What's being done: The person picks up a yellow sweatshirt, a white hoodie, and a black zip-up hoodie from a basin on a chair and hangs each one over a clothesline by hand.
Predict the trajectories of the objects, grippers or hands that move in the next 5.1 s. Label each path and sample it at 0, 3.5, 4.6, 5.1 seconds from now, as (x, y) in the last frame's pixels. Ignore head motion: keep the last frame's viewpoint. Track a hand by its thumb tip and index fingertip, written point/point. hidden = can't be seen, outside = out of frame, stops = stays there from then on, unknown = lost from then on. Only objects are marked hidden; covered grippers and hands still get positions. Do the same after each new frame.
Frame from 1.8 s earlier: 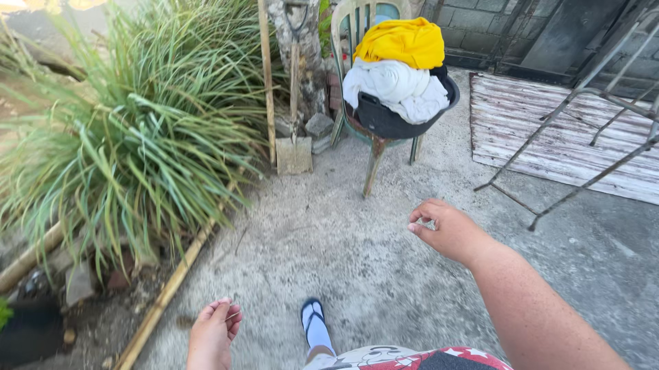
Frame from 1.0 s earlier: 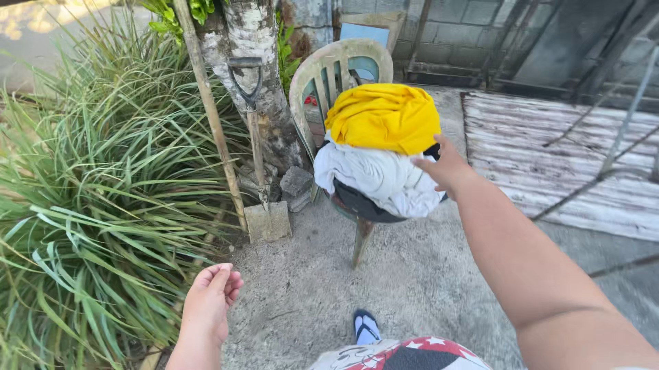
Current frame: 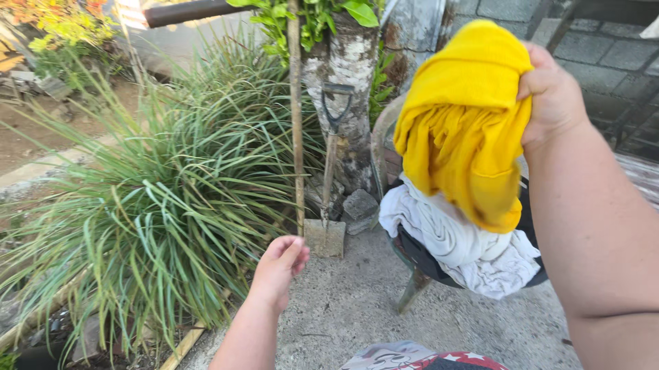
yellow hooded sweatshirt: (463, 123) outside (96, 262) (108, 265)
left hand: (297, 242)/(301, 244) outside outside outside
right hand: (511, 97)/(490, 44) (26, 347)/(10, 313) (120, 74)/(139, 63) (205, 70)/(215, 67)

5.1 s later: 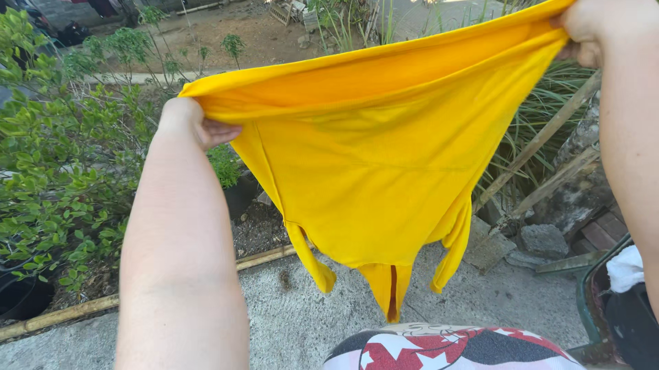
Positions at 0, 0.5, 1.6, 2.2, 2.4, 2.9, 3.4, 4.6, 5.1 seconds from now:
yellow hooded sweatshirt: (366, 164) (353, 174) (369, 168) (403, 13) (403, 84) outside outside outside outside
left hand: (205, 102)/(224, 106) (208, 100)/(196, 77) (190, 105)/(200, 97) (255, 36)/(236, 15) (325, 62)/(314, 44) outside outside outside outside
right hand: (544, 47)/(550, 47) (527, 85)/(535, 69) (566, 72)/(555, 76) (561, 10)/outside (480, 75)/(492, 59) outside outside outside outside

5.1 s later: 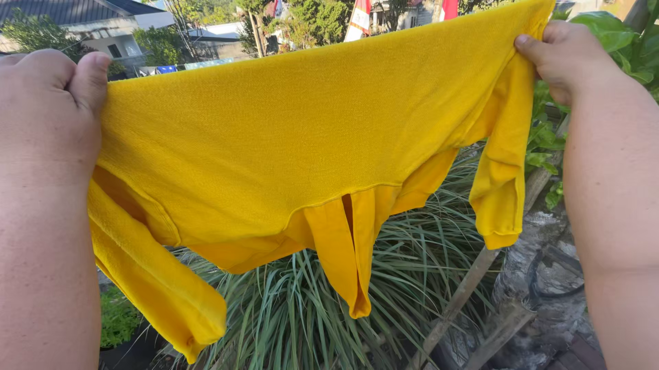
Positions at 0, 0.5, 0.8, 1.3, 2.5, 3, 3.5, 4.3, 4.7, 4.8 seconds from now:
yellow hooded sweatshirt: (309, 159) (342, 173) (337, 164) (278, 188) stops
left hand: (96, 83)/(76, 102) (117, 121)/(105, 107) (109, 166)/(82, 125) (24, 144)/outside (9, 213)/outside (248, 361)/(250, 354) outside outside outside outside
right hand: (515, 46)/(510, 49) (540, 44)/(571, 19) (501, 105)/(553, 69) (460, 182)/(474, 164) (445, 303)/(450, 290) outside outside outside unknown

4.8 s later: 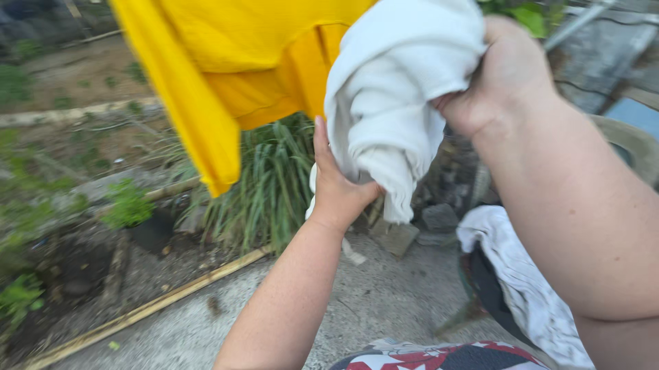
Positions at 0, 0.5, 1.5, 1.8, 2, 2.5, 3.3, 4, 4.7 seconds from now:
white zip-up hoodie: (396, 98) (153, 236) (88, 245) (103, 227) (75, 211) (56, 167) (44, 203) (2, 196) (28, 228)
left hand: (388, 183)/(331, 122) (101, 190)/(104, 169) (34, 209)/outside outside outside outside outside outside outside
right hand: (455, 15)/(418, 7) (204, 199)/(202, 158) outside (41, 83)/(74, 89) (61, 76)/(88, 63) outside (25, 46)/(34, 55) (155, 73)/(144, 57) (173, 98)/(184, 90)

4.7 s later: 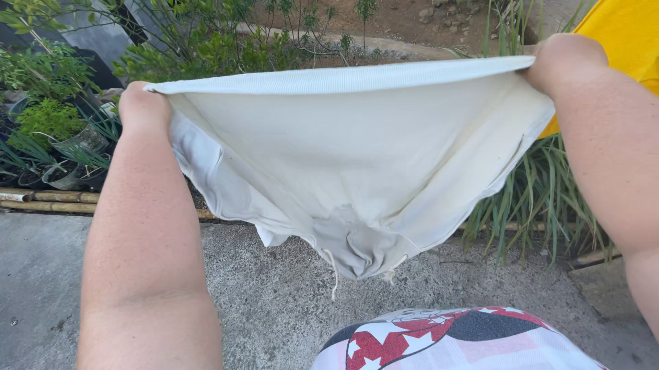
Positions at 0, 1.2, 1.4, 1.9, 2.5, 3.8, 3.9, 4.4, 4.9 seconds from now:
white zip-up hoodie: (350, 159) (375, 55) (372, 37) outside (429, 27) (378, 59) (376, 53) (381, 46) (390, 44)
left hand: (161, 94)/(161, 99) (345, 72)/(334, 50) (332, 14)/outside outside outside outside outside outside outside
right hand: (529, 72)/(539, 65) (436, 93)/(445, 70) (476, 43)/(487, 12) outside outside outside outside outside outside

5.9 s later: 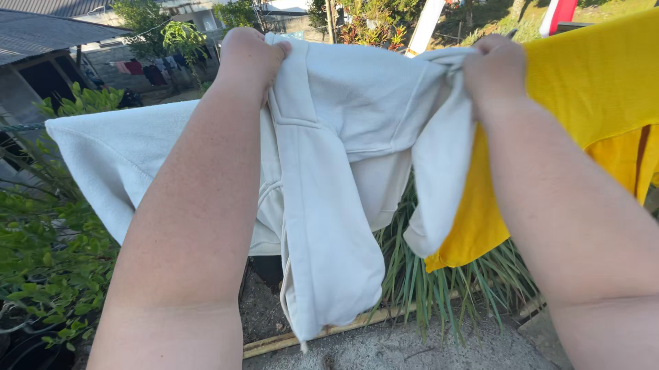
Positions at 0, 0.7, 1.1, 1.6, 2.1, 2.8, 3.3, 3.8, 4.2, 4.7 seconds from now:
white zip-up hoodie: (314, 159) (313, 177) (314, 179) (308, 170) (311, 166) (310, 184) (306, 181) (291, 195) (292, 205) (304, 232)
left hand: (291, 48)/(278, 54) (288, 106)/(279, 95) (300, 162)/(272, 126) (264, 46)/(255, 47) (290, 103)/(275, 114) (293, 110)/(279, 127) (292, 137)/(279, 148) (292, 264)/(290, 268) (329, 318)/(317, 301) (327, 346)/(326, 343)
right hand: (475, 61)/(473, 55) (475, 78)/(488, 78) (463, 83)/(478, 83) (465, 72)/(479, 68) (459, 76)/(466, 86) (464, 76)/(462, 89) (461, 88)/(457, 96) (423, 262)/(414, 240) (387, 302)/(398, 301) (365, 366)/(356, 334)

